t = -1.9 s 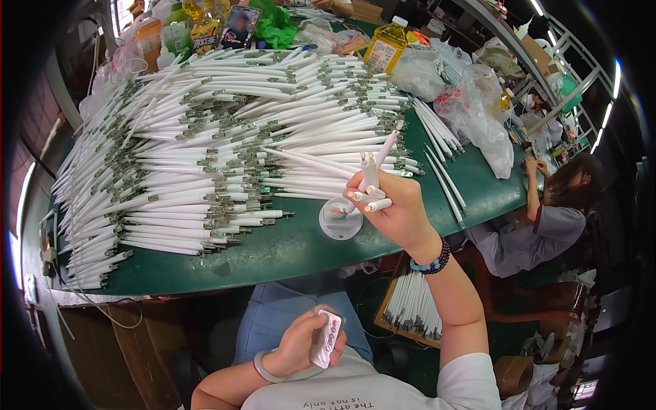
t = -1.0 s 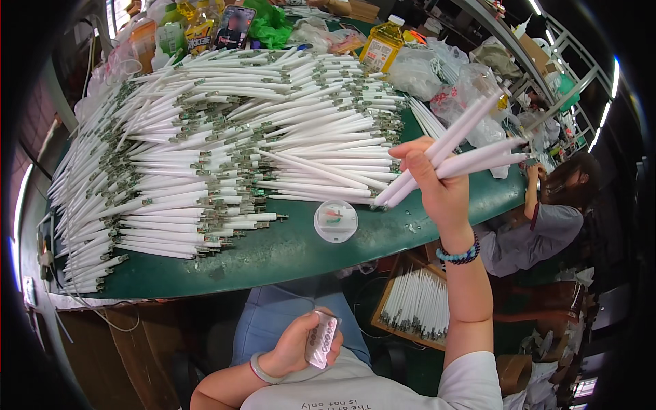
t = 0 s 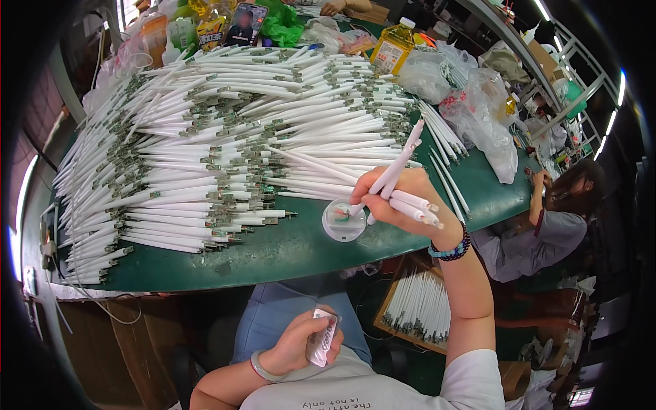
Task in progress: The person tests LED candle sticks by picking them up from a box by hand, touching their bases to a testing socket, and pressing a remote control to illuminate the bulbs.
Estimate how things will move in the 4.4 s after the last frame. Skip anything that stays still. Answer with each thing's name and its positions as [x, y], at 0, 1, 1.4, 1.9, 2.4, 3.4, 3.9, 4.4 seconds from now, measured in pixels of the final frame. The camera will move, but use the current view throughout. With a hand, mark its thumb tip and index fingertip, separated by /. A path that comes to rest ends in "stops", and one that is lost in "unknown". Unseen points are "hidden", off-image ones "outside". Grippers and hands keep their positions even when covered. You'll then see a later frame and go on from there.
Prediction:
bunch of white LED candle sticks: [394, 184] [388, 177] [344, 138] [417, 174] [361, 188] [339, 147] [444, 159] [415, 182]
right hand: [367, 203]/[359, 197] [366, 202]/[357, 191] [371, 126]/[367, 121] [385, 193]/[384, 188] [356, 212]/[352, 187] [376, 152]/[363, 130] [405, 161]/[398, 163] [374, 193]/[377, 192]

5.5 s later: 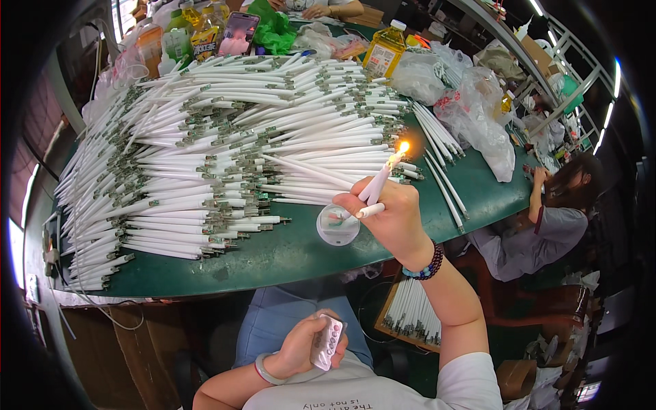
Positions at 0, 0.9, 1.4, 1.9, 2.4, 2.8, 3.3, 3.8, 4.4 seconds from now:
bunch of white LED candle sticks: [376, 188] [412, 183] [378, 189] [364, 193] [365, 192] [342, 153] [415, 194] [378, 181] [365, 184]
right hand: [340, 202]/[354, 197] [378, 193]/[377, 198] [355, 211]/[356, 199] [351, 214]/[351, 201] [351, 215]/[351, 200] [360, 138]/[359, 125] [368, 211]/[365, 208] [346, 212]/[350, 208] [343, 213]/[349, 208]

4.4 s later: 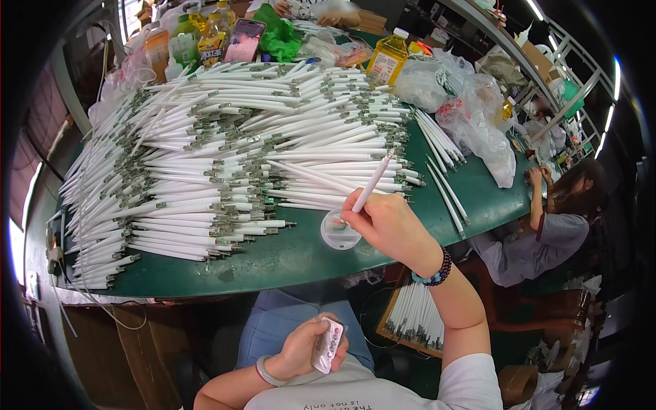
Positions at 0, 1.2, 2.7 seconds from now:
small silver remote control: [327, 345] [283, 291] [266, 276]
bunch of white LED candle sticks: [369, 189] [289, 58] hidden
left hand: [327, 324]/[336, 329] [297, 296]/[291, 280] [283, 286]/[269, 273]
right hand: [348, 216]/[353, 212] [296, 63]/[299, 44] [468, 228]/[475, 216]

